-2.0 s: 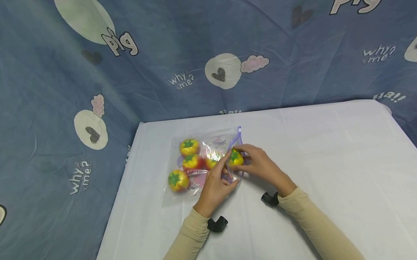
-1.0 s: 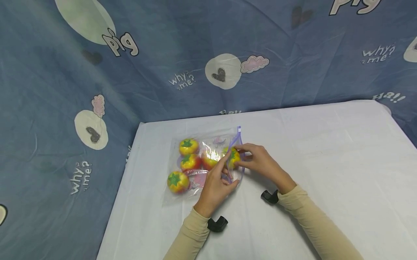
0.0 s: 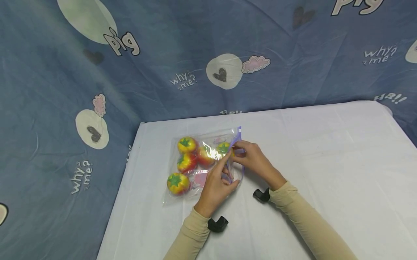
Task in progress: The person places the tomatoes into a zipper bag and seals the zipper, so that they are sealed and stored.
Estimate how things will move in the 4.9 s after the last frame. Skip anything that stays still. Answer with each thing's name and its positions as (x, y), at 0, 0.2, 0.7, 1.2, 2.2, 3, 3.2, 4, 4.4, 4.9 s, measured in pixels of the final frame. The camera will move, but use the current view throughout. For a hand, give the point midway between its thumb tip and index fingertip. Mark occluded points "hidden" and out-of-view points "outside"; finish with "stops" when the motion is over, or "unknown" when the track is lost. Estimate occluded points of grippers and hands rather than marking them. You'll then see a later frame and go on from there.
left hand: (229, 166) (229, 166) (229, 166) (229, 166) (229, 166) (229, 165) (229, 164) (226, 162) (219, 158) (217, 144)
right hand: (223, 153) (223, 153) (224, 153) (224, 152) (223, 153) (227, 155) (230, 154) (238, 174) (238, 190) (234, 197)

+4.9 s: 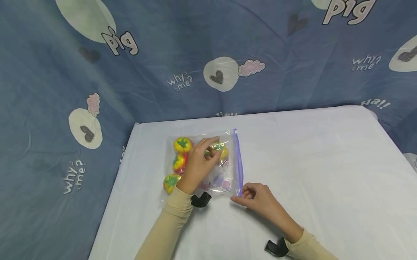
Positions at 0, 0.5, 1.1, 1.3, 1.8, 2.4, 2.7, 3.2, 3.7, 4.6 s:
clear zipper bag with purple seal: (201, 167) (203, 167) (204, 167) (205, 167) (207, 167) (206, 168) (206, 169) (216, 171) (231, 173) (236, 169)
left hand: (214, 145) (219, 132) (223, 126) (224, 126) (226, 132) (223, 132) (219, 129) (207, 122) (197, 131) (191, 136)
right hand: (230, 197) (230, 197) (230, 196) (230, 196) (230, 195) (232, 194) (236, 191) (254, 170) (267, 143) (266, 129)

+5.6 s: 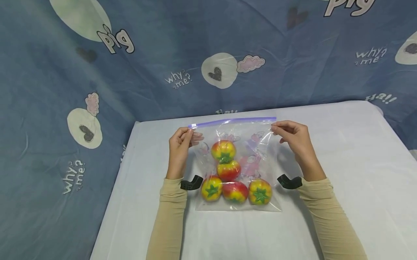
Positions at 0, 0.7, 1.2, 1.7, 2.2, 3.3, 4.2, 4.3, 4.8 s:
right hand: (265, 127) (266, 127) (267, 126) (267, 127) (269, 125) (223, 114) (187, 126) stops

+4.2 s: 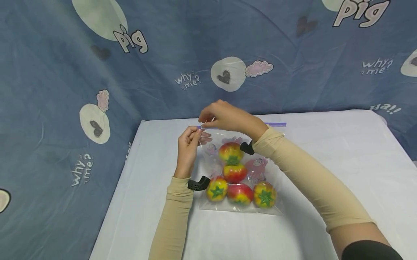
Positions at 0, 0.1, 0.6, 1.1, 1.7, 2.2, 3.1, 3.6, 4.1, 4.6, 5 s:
right hand: (195, 126) (195, 128) (194, 129) (195, 128) (196, 130) (198, 130) (200, 130) (200, 132) (202, 132) stops

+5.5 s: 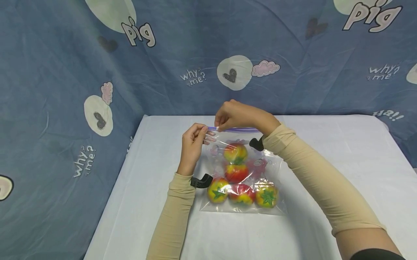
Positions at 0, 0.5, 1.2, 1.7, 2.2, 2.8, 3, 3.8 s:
right hand: (212, 130) (213, 130) (216, 130) (215, 130) (215, 131) (217, 131) (218, 130) (221, 131)

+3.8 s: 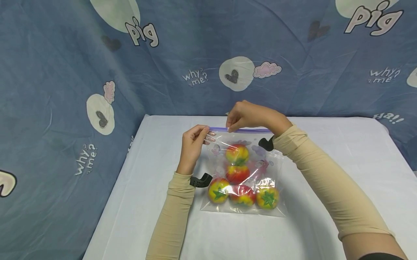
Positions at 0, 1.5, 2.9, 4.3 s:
right hand: (223, 131) (228, 132) (231, 132) (236, 132)

